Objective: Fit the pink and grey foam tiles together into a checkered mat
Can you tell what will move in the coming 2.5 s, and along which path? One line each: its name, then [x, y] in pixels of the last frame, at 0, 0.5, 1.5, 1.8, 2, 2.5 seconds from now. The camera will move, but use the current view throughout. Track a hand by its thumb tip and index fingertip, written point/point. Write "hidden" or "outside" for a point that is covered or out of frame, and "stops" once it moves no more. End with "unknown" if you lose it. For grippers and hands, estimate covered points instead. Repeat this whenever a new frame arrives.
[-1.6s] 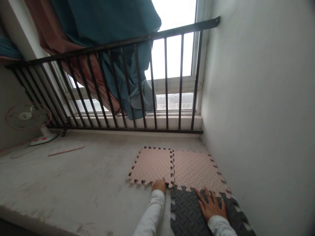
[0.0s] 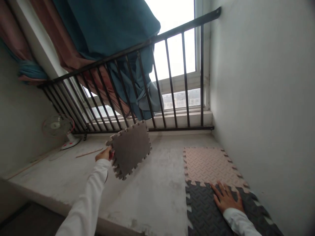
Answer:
pink foam tile: [129, 147] [115, 190] stops
grey foam tile: [131, 149] [117, 194] hidden hidden hidden hidden
left hand: [112, 146]/[112, 148] [110, 215]/[115, 208] [195, 187]/[191, 181] [191, 179]/[189, 174] [191, 177]/[190, 173] [193, 173]/[193, 170]
right hand: [216, 195]/[211, 185] [214, 195]/[208, 182] [216, 195]/[216, 188] [215, 196]/[215, 195] stops

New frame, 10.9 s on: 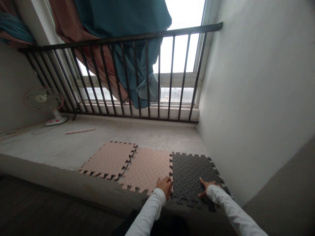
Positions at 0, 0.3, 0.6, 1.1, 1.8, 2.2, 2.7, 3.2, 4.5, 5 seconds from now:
pink foam tile: [109, 159] [109, 159] [109, 159] [109, 159] [109, 159] [110, 157] [191, 163] [190, 154] [187, 143] [187, 144]
left hand: [171, 192]/[173, 185] [172, 193]/[174, 187] [171, 188]/[175, 184] [172, 189]/[172, 178] [145, 172]/[147, 167] [124, 164]/[128, 164] [183, 183]/[176, 166] [158, 184]/[151, 174] stops

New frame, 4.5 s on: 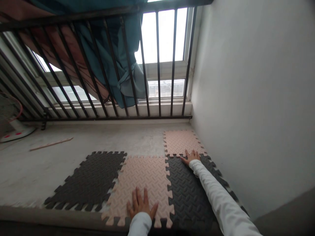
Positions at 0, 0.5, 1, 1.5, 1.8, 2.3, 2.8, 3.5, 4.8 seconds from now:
grey foam tile: [90, 180] [90, 180] [90, 180] [91, 179] [90, 178] [117, 154] [148, 145] stops
left hand: [153, 202]/[145, 189] [153, 202]/[145, 189] [154, 203]/[145, 188] [102, 205]/[110, 192] [103, 196]/[110, 194] [134, 157]/[137, 152] [166, 155]/[168, 152] [165, 154]/[168, 151] [161, 155]/[154, 148]
right hand: [181, 157]/[188, 150] [179, 157]/[183, 150] [165, 162]/[169, 155] [175, 166]/[176, 159] [189, 170]/[190, 161] [187, 158]/[188, 152] [187, 159]/[188, 153] unknown

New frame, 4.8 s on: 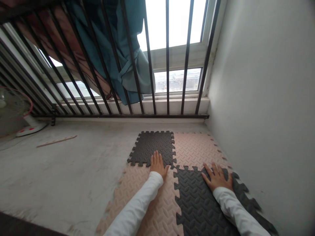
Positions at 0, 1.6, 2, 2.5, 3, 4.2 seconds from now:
left hand: [167, 165]/[159, 155] [143, 172]/[140, 162] [143, 172]/[140, 162] [143, 172]/[140, 162] [143, 172]/[141, 161] outside/[178, 235]
right hand: [203, 173]/[204, 164] [173, 137]/[172, 135] [172, 139]/[172, 136] [166, 139]/[171, 134] [165, 138]/[172, 133] outside

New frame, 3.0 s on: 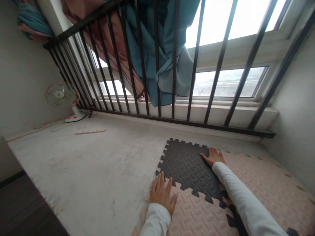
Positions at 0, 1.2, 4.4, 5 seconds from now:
left hand: [174, 195]/[171, 178] outside unknown

